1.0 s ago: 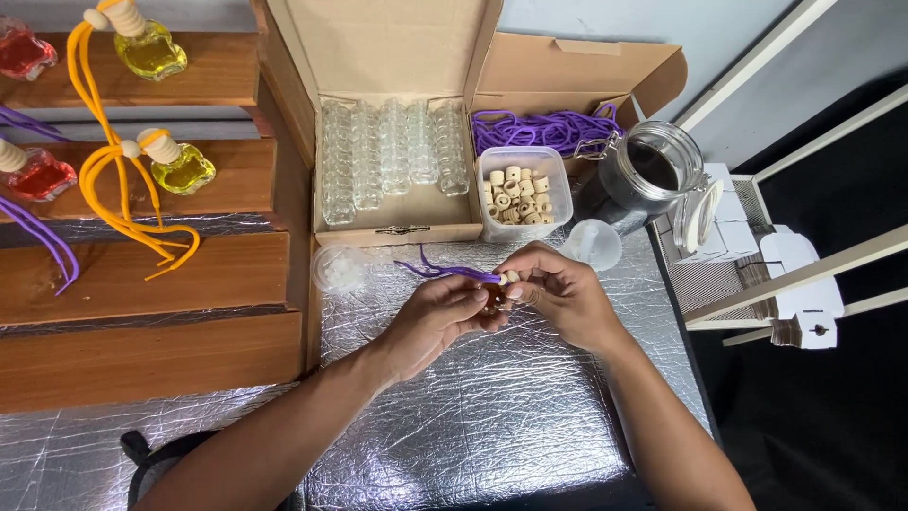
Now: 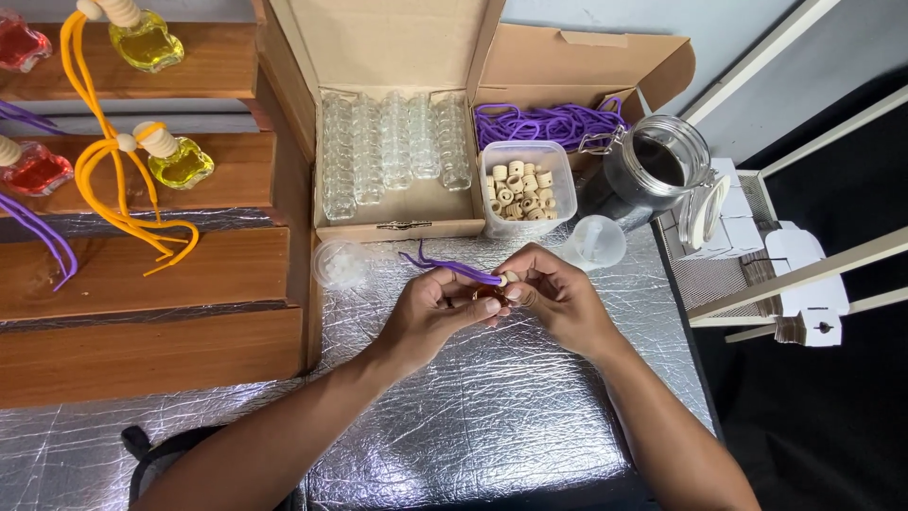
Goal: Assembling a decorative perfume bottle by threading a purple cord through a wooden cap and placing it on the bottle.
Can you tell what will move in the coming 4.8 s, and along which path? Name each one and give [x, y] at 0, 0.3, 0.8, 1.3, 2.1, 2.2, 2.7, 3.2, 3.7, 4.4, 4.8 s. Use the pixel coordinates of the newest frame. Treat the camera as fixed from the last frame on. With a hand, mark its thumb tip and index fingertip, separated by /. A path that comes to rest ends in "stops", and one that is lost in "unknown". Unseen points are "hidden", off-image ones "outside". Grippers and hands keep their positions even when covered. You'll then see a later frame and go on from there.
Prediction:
small perfume bottle with wooden cap and purple cord: [501, 290] [498, 291] [493, 283] [490, 293] [485, 282] [482, 277] [492, 274] [491, 275] [497, 275] [489, 269] [494, 256]
left hand: [497, 308]/[496, 290] [495, 310]/[488, 292] [493, 300]/[493, 282] [493, 310]/[494, 292] [480, 296]/[475, 283] [477, 293]/[471, 276] [488, 302]/[483, 263] [482, 281]/[479, 262] [474, 275]/[473, 294] [467, 266]/[473, 279] [474, 291]/[475, 298]
right hand: [506, 289]/[494, 277] [505, 292]/[495, 282] [496, 285]/[486, 267] [494, 295]/[485, 287] [482, 288]/[477, 264] [482, 299]/[483, 262] [499, 278]/[495, 256] [499, 280]/[494, 255] [503, 281]/[494, 261] [494, 276]/[488, 259] [500, 265]/[501, 246]

